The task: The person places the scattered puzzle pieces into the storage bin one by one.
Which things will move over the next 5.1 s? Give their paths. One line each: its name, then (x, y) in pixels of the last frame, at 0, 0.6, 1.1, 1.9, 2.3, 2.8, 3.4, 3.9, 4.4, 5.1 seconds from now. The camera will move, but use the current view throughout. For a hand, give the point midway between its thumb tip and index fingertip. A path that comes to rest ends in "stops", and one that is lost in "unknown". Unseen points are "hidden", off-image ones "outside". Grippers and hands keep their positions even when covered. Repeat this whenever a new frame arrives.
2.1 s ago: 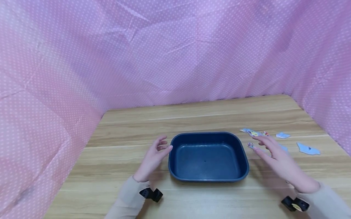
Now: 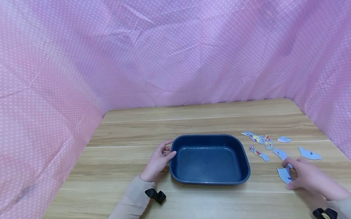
wide light blue puzzle piece: (285, 175) (286, 175) (288, 175) (287, 175) (286, 175) (287, 175) (270, 155) (239, 142) (210, 134) (188, 136)
right hand: (286, 178) (285, 179) (287, 179) (287, 179) (286, 180) (289, 173) (273, 153) (240, 138) (211, 131) (188, 133)

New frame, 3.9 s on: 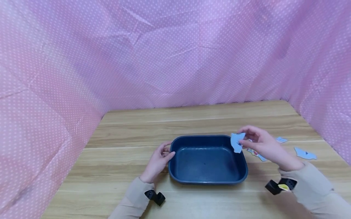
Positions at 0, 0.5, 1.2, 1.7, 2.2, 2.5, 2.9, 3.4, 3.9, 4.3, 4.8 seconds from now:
wide light blue puzzle piece: (237, 142) (209, 134) (187, 136) (184, 148) (184, 152) stops
right hand: (238, 138) (209, 132) (187, 134) (183, 145) (183, 151) stops

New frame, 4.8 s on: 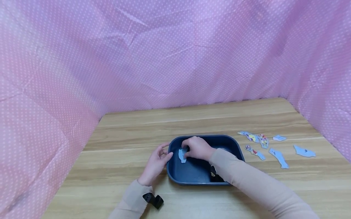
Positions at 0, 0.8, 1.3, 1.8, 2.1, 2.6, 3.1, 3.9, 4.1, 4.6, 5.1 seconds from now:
right hand: (181, 155) (183, 141) (197, 141) (224, 143) (235, 143) (248, 147) (265, 150) (276, 154) stops

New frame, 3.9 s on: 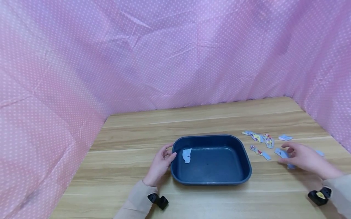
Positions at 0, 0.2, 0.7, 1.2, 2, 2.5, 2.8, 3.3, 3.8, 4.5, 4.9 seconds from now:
long light blue puzzle piece: (284, 155) (284, 155) (284, 155) (282, 154) (280, 156) (280, 154) (281, 155) (278, 154) (279, 152) (267, 145) (252, 133)
right hand: (282, 154) (283, 154) (284, 155) (282, 155) (282, 158) (282, 158) (283, 158) (284, 155) (279, 151) (271, 140) (261, 129)

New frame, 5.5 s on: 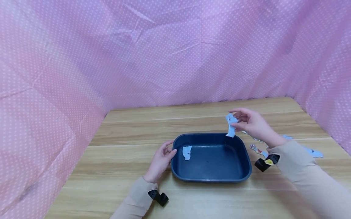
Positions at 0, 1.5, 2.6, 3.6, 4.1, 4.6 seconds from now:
long light blue puzzle piece: (231, 125) (198, 139) (198, 151) (198, 155) stops
right hand: (230, 119) (196, 135) (195, 148) (197, 152) (197, 154) (195, 149)

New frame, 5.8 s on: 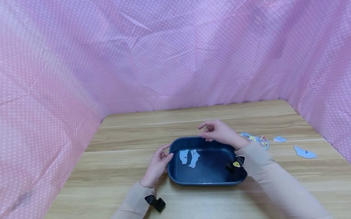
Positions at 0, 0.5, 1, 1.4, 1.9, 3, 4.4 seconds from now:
right hand: (199, 133) (219, 130) (236, 134) (243, 141) (247, 150) (251, 154) (252, 150)

